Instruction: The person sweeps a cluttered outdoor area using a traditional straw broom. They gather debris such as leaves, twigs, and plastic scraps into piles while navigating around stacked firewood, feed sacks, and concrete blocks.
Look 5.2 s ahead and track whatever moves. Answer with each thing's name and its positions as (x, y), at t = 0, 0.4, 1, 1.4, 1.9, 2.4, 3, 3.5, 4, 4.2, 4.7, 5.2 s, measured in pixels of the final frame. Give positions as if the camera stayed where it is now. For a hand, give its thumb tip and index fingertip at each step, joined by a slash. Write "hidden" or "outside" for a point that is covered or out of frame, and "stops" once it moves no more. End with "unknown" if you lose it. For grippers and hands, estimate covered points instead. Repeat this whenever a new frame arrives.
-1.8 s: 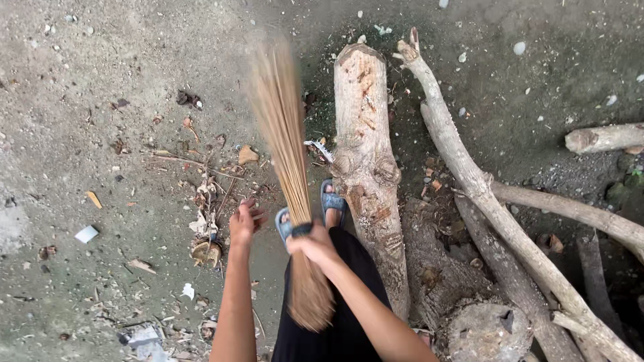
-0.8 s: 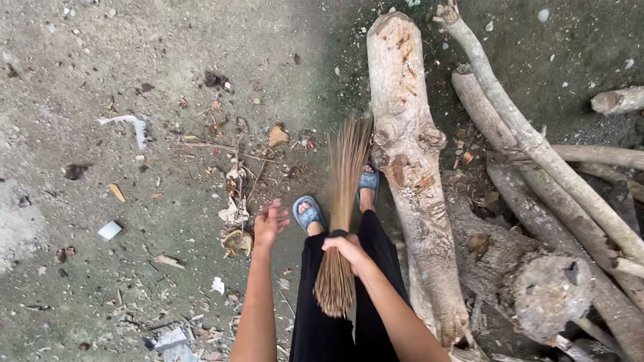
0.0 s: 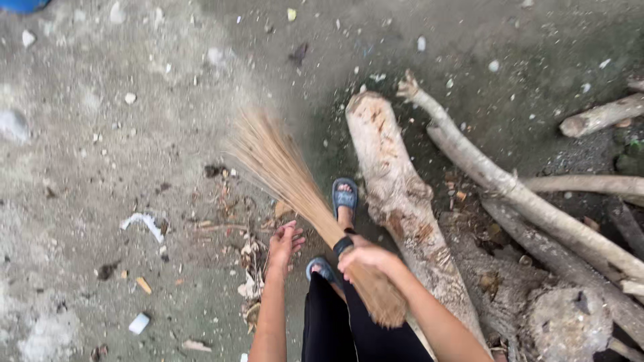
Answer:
straw broom with black band: (320, 219) (346, 167) (335, 56) outside (450, 18) (504, 58) (544, 68) (602, 72) outside outside outside outside
left hand: (289, 226)/(294, 223) (305, 156)/(310, 156) (334, 58)/(315, 56) outside outside outside outside outside outside outside outside outside
right hand: (342, 264)/(343, 260) (333, 183)/(332, 187) (315, 72)/(319, 75) outside (432, 1)/(424, 8) (477, 45)/(469, 57) (533, 42)/(510, 57) (591, 60)/(568, 69) outside/(638, 60) outside outside outside

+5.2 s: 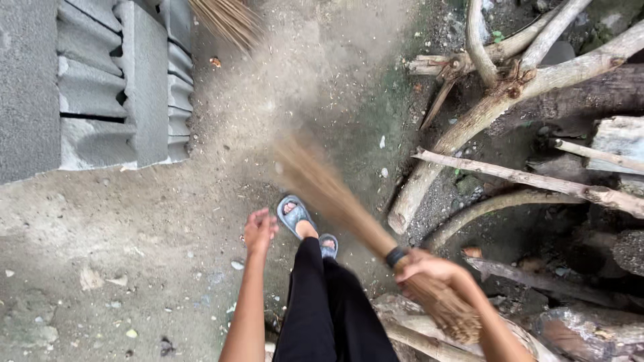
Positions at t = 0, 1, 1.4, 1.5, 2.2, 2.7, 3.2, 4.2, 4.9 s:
straw broom with black band: (377, 237) (377, 121) (442, 54) (428, 24) (347, 31) (358, 24) outside outside (364, 15)
straw broom with black band: (221, 18) (221, 18) (221, 18) (221, 18) (194, 12) (201, 23) (183, 98) (162, 1) outside
left hand: (268, 215)/(266, 209) (284, 149)/(281, 147) (258, 81)/(250, 77) (232, 44)/(217, 40) outside outside (156, 7)/(112, 12) outside outside
right hand: (400, 276)/(393, 256) (393, 145)/(390, 151) (465, 83)/(453, 84) (428, 58)/(428, 69) (341, 59)/(348, 78) (353, 59)/(363, 69) outside/(355, 12) (353, 26)/(349, 21) (407, 6)/(404, 16)

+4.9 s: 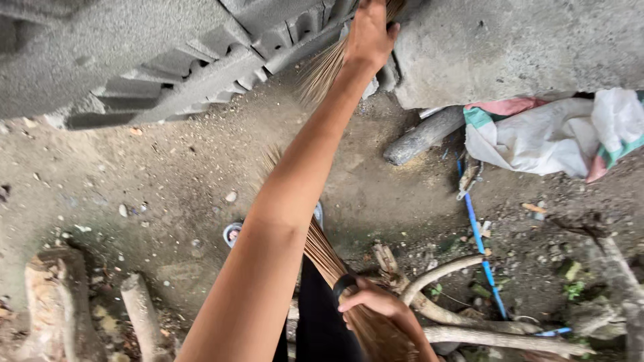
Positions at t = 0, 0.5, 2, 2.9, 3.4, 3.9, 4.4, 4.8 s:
straw broom with black band: (330, 266) (281, 239) (219, 253) (221, 248) (150, 297) (218, 239) (168, 250) (183, 244)
straw broom with black band: (347, 48) (387, 22) stops
left hand: (399, 24)/outside (241, 188)/(230, 178) (129, 272)/(122, 267) (123, 285)/(119, 280) (123, 281)/(119, 275) (120, 281)/(116, 275) (123, 287)/(119, 282) (129, 284)/(125, 280)
right hand: (342, 307)/(342, 300) (277, 270)/(280, 265) (226, 286)/(233, 282) (216, 278)/(222, 276) (153, 327)/(166, 317) (216, 268)/(223, 271) (184, 289)/(200, 278) (176, 265)/(186, 261)

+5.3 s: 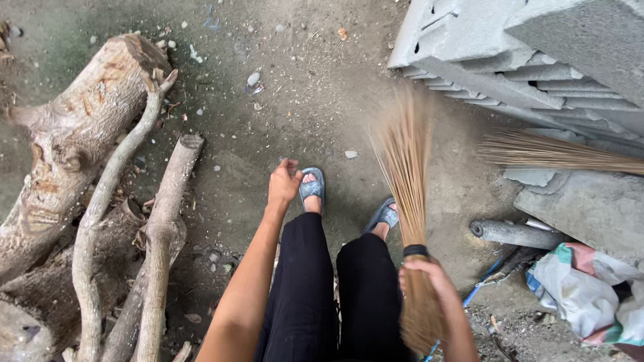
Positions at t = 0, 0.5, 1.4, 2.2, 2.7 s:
straw broom with black band: (413, 226) (335, 169) (359, 142) (380, 180) (366, 234)
left hand: (298, 173)/(292, 164) (274, 182)/(268, 175) (328, 126)/(321, 134) (341, 189)/(345, 190) (339, 236)/(338, 239)
right hand: (404, 262)/(402, 260) (348, 201)/(342, 201) (390, 184)/(393, 157) (365, 140)/(380, 130) (385, 242)/(395, 237)

